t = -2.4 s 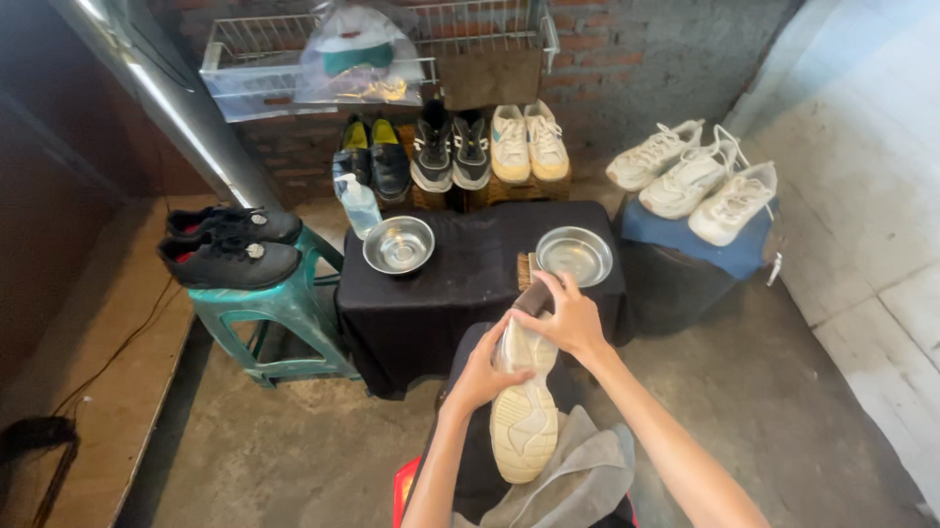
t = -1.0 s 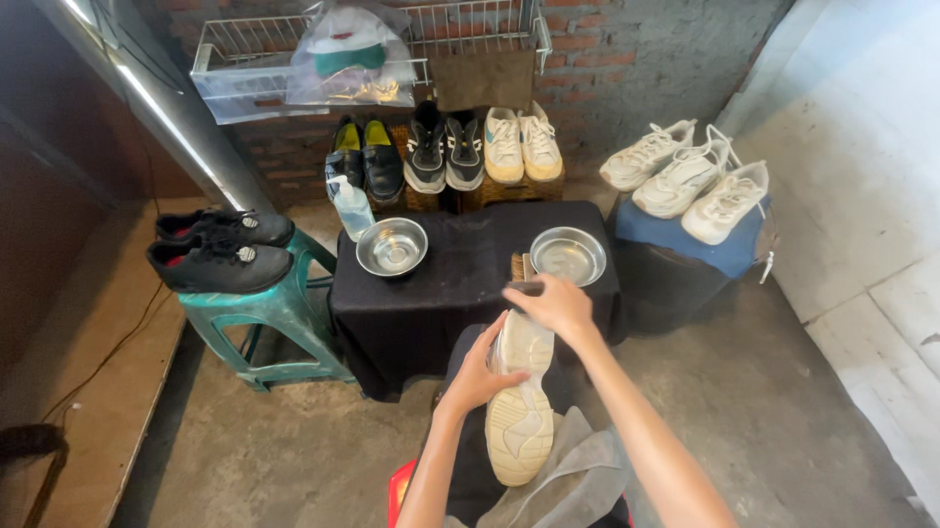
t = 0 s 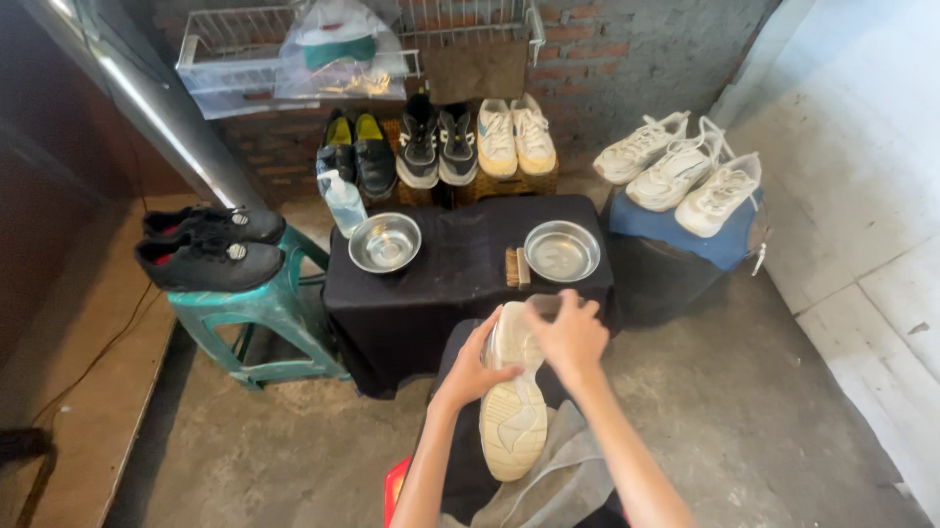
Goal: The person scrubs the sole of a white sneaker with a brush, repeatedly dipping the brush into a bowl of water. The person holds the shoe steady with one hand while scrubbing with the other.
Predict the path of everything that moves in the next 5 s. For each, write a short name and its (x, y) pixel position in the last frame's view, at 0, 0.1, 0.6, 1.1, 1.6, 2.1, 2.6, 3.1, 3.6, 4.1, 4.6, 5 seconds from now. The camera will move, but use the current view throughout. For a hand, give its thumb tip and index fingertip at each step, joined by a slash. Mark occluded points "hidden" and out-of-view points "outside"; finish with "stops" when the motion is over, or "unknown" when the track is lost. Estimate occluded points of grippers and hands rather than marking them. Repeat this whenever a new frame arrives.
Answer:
dark brown scrubbing brush: (545, 307) (509, 312) (544, 310) (523, 312) (525, 314) (547, 310) (505, 313) (538, 306) (535, 312) (506, 313) (549, 309) (549, 310)
right hand: (526, 306)/(562, 299) (485, 321)/(520, 297) (522, 307)/(559, 302) (501, 316)/(539, 299) (500, 317)/(537, 300) (528, 311)/(562, 303) (479, 319)/(513, 296) (517, 308)/(553, 298) (511, 314)/(549, 299) (481, 323)/(519, 297) (526, 309)/(564, 298) (527, 310)/(565, 300)

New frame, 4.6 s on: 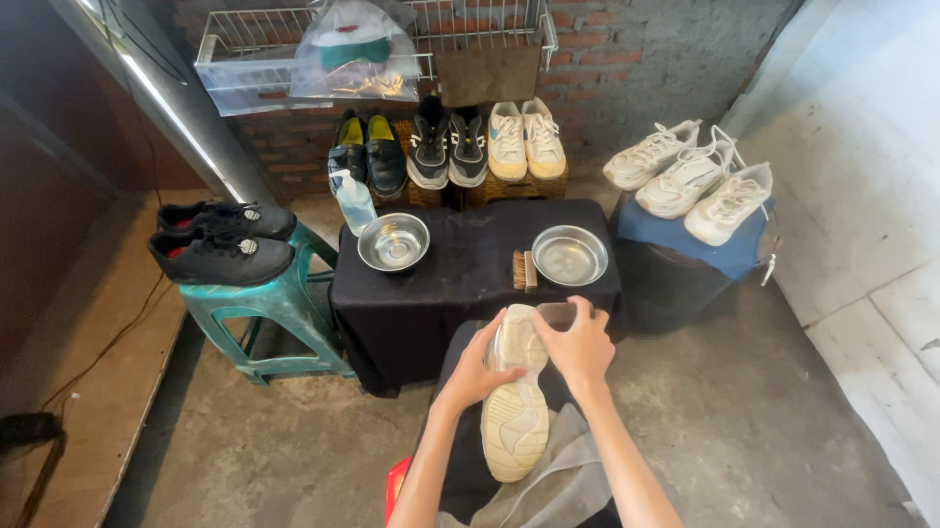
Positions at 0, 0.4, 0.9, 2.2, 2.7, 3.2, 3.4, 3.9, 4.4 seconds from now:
dark brown scrubbing brush: (557, 314) (557, 315) (530, 312) (532, 307) (541, 312) (541, 327) (553, 328) (559, 324) (550, 322)
right hand: (533, 313)/(571, 303) (535, 314)/(573, 305) (506, 313)/(544, 300) (510, 309)/(541, 296) (517, 311)/(555, 302) (517, 333)/(551, 311) (530, 335)/(558, 313) (537, 332)/(562, 307) (530, 332)/(552, 305)

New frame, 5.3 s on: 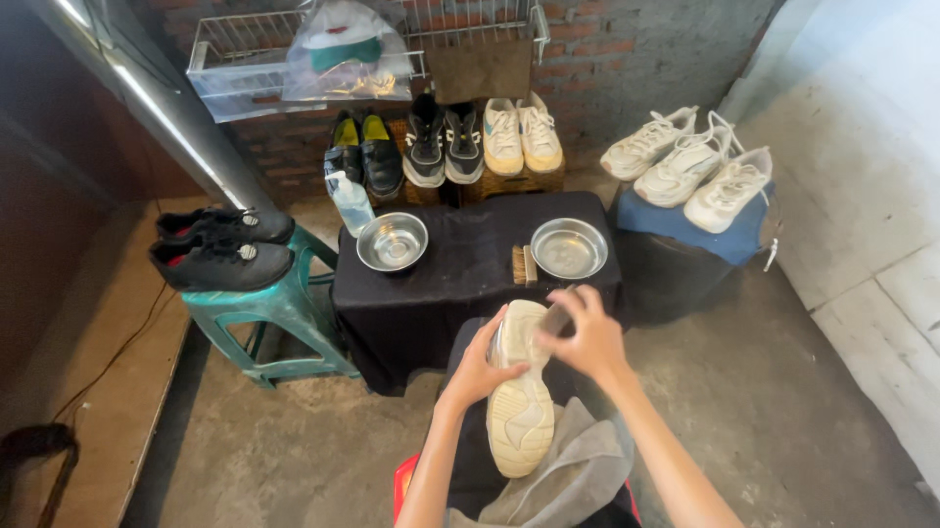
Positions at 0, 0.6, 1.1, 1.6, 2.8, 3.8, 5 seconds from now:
dark brown scrubbing brush: (554, 320) (544, 318) (517, 332) (542, 301) (517, 336) (511, 342) (522, 333)
right hand: (535, 338)/(552, 298) (525, 345)/(535, 296) (496, 362)/(507, 306) (522, 318)/(541, 276) (503, 372)/(511, 316) (495, 380)/(497, 320) (499, 356)/(517, 309)

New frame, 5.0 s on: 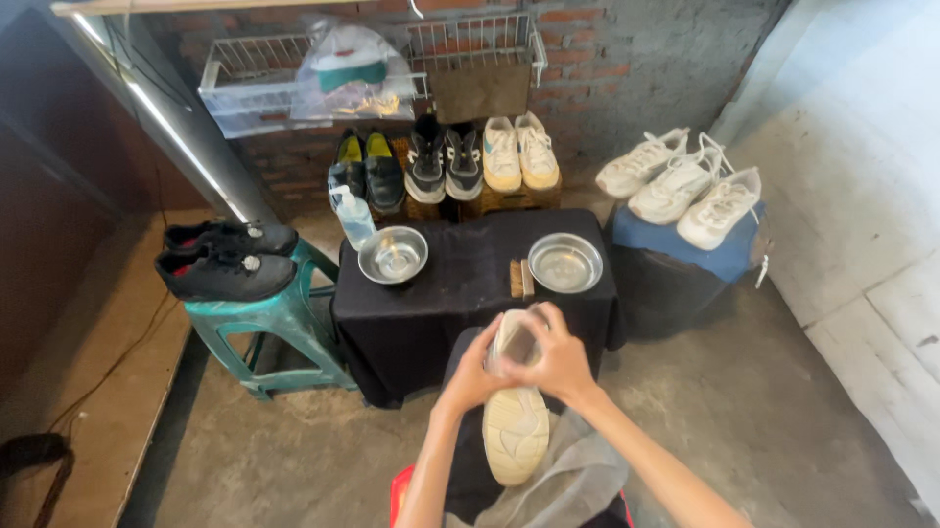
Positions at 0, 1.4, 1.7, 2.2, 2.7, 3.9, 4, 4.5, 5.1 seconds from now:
dark brown scrubbing brush: (519, 343) (548, 330) (556, 319) (537, 358) (538, 324) (543, 299) (525, 299) (530, 293) (511, 303)
right hand: (496, 365)/(514, 320) (528, 346)/(550, 303) (535, 335)/(561, 292) (513, 393)/(527, 335) (515, 340)/(539, 299) (522, 297)/(551, 296) (502, 300)/(534, 292) (506, 291)/(530, 293) (484, 311)/(515, 295)

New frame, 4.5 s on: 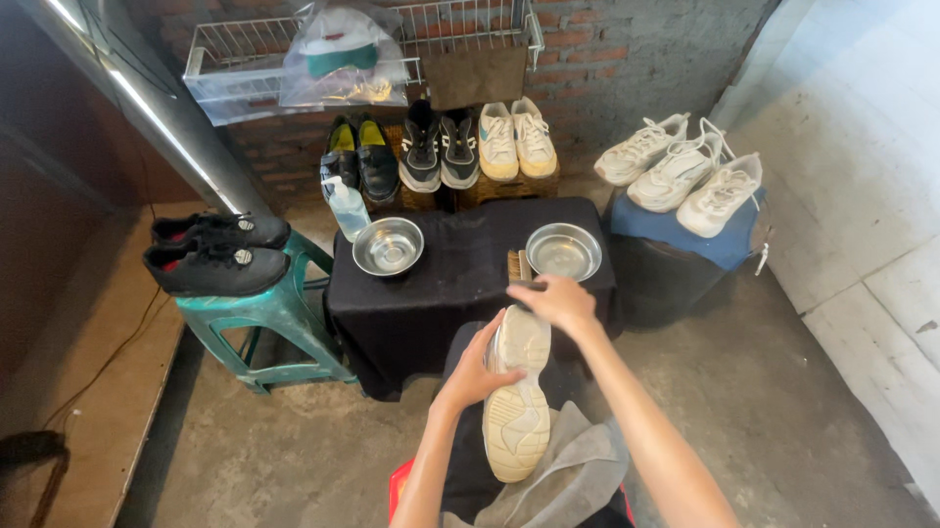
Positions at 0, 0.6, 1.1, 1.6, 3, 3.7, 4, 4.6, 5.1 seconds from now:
dark brown scrubbing brush: (529, 287) (509, 298) (548, 306) (508, 319) (514, 311) (531, 309) (515, 306) (526, 292) (523, 289)
right hand: (504, 286)/(529, 287) (483, 307)/(513, 290) (530, 304)/(562, 303) (485, 326)/(516, 305) (490, 323)/(512, 290) (505, 307)/(539, 300) (491, 310)/(525, 294) (502, 285)/(532, 285) (499, 287)/(523, 287)

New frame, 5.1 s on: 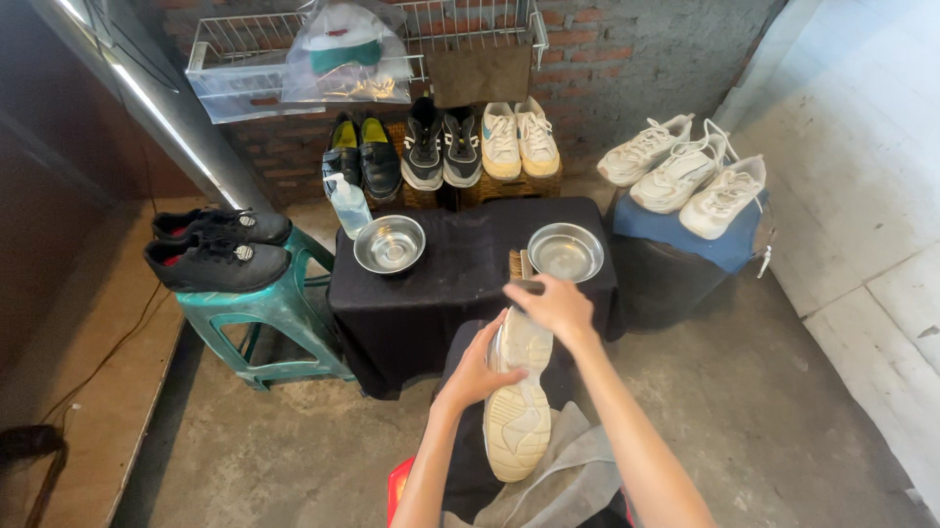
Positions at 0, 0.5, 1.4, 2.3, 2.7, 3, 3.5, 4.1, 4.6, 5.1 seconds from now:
dark brown scrubbing brush: (526, 287) (546, 305) (521, 316) (530, 315) (520, 319) (542, 321) (524, 316) (549, 332) (543, 329) (520, 343)
right hand: (502, 285)/(525, 285) (530, 299)/(561, 300) (498, 318)/(532, 301) (505, 316)/(540, 303) (494, 317)/(533, 301) (514, 319)/(554, 306) (497, 315)/(536, 299) (530, 355)/(546, 311) (526, 359)/(534, 307) (500, 372)/(515, 317)

